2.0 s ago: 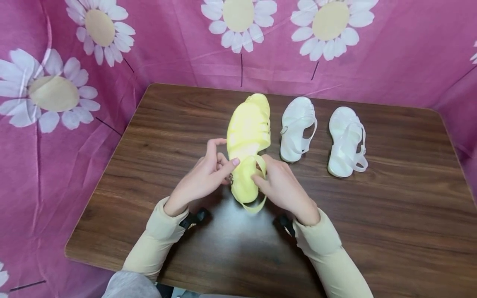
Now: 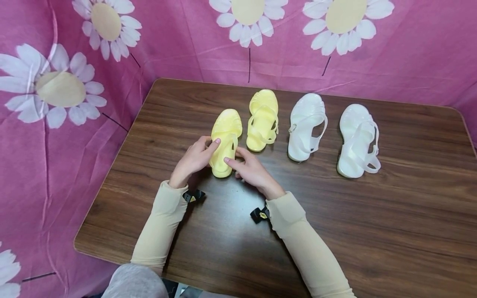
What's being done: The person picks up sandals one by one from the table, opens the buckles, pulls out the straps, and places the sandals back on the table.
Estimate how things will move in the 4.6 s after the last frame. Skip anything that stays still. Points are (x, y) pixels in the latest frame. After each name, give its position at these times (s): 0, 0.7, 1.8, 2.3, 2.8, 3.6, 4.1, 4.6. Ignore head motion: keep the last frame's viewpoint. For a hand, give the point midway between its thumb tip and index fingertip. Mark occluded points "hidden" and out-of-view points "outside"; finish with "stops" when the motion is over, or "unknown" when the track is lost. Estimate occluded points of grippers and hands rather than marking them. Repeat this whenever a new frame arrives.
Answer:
yellow jelly sandal: (225, 142) (226, 142) (226, 134) (226, 127) (228, 122) (229, 117) stops
right hand: (231, 152) (230, 172) (229, 165) (229, 158) (230, 154) (228, 149) (228, 148) (225, 153)

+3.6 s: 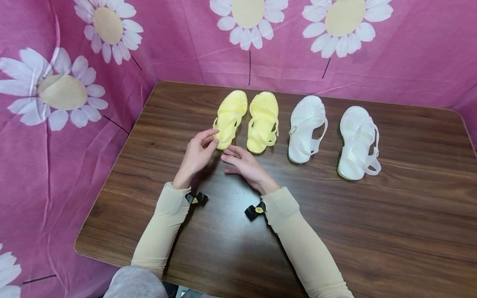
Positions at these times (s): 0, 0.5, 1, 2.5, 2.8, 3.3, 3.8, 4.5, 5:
yellow jelly sandal: (262, 122) (262, 122) (262, 122) (263, 122) (263, 122) (264, 122) (264, 123) (265, 130) (265, 134)
left hand: (222, 136) (221, 135) (221, 134) (258, 134) (258, 133) (258, 132) (261, 134) (265, 141) (262, 146)
right hand: (228, 151) (229, 150) (225, 155) (276, 134) (275, 135) (277, 135) (279, 134) (283, 136) (282, 140)

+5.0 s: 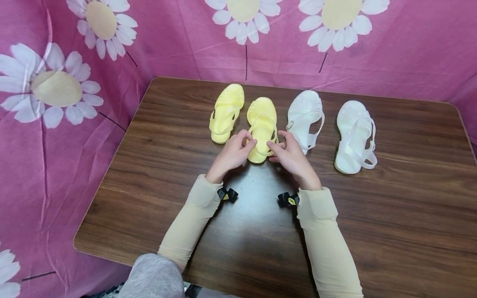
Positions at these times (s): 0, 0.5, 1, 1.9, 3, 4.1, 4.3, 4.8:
yellow jelly sandal: (262, 129) (261, 133) (261, 139) (258, 152) (253, 166) stops
left hand: (259, 142) (254, 147) (251, 149) (250, 165) (242, 179) (267, 167) (268, 171) (271, 171)
right hand: (279, 136) (279, 141) (280, 148) (276, 165) (274, 178) stops

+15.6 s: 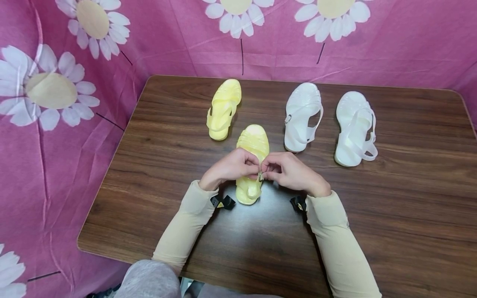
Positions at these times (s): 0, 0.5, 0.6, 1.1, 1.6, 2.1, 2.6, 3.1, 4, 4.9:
right hand: (270, 175) (270, 175) (269, 177) (272, 176) (273, 176) (274, 176) (269, 181) (268, 183) (272, 188) (270, 189)

